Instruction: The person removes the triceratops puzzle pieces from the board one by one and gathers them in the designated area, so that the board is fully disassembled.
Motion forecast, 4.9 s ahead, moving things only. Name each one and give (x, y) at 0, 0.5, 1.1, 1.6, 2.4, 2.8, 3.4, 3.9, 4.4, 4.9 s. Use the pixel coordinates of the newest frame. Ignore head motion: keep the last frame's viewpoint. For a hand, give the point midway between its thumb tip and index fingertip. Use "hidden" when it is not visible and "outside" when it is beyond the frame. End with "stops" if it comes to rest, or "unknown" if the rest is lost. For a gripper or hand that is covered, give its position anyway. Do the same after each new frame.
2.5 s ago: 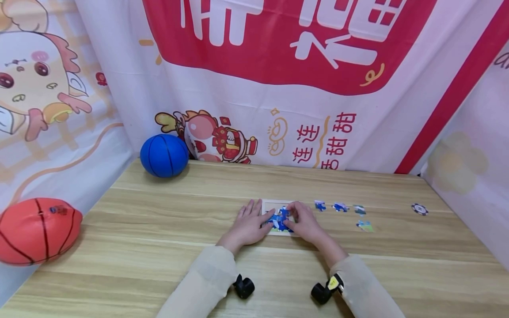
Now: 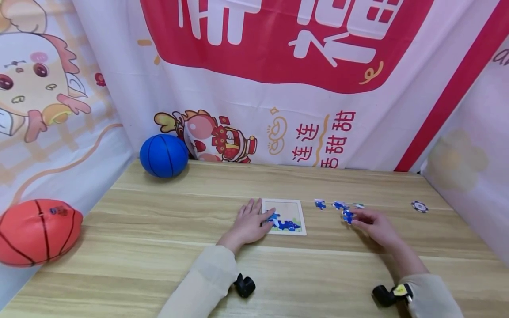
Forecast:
right hand: (346, 215) (343, 216) (342, 217) (343, 216) (335, 203) (303, 199) (272, 211) stops

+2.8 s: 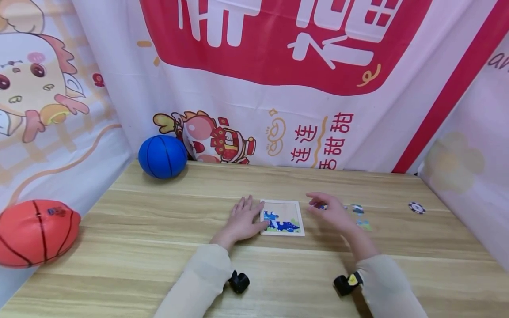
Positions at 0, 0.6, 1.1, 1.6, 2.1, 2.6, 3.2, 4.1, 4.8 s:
light blue puzzle piece: (270, 216) (270, 216) (270, 217) (271, 215) (271, 214) (271, 215) (282, 203) (336, 208) (325, 218)
right hand: (302, 200) (271, 211) (268, 215) (269, 215) (269, 214) (268, 214) (279, 203) (332, 208) (322, 218)

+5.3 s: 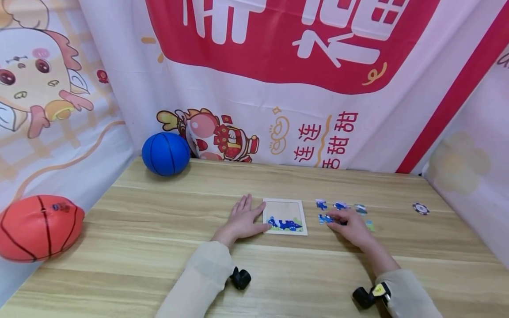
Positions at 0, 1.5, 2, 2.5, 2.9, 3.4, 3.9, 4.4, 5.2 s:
right hand: (323, 218) (308, 214) (293, 224) (294, 227) (293, 226) (294, 225) (294, 224) (294, 225) (291, 230)

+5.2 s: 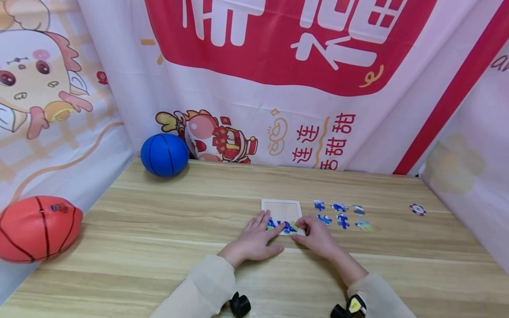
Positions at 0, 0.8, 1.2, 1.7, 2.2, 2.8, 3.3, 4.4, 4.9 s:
green and blue corner puzzle piece: (294, 227) (300, 218) (322, 213) (357, 217) (375, 234) (372, 241) stops
right hand: (290, 230) (300, 219) (322, 214) (356, 217) (375, 234) (371, 241) (368, 241) (368, 234) (324, 215)

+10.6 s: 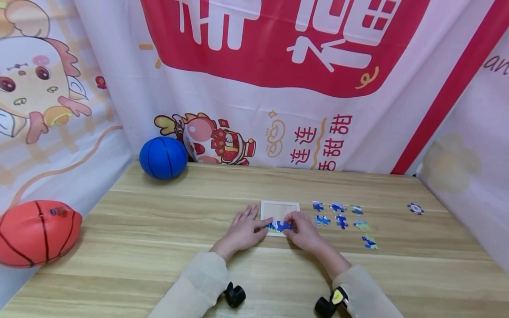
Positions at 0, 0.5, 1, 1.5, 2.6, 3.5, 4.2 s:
blue and white edge puzzle piece: (283, 226) (283, 227) (283, 227) (282, 226) (295, 213) (352, 233) (352, 240)
right hand: (280, 225) (281, 227) (280, 225) (280, 225) (294, 213) (351, 231) (348, 237)

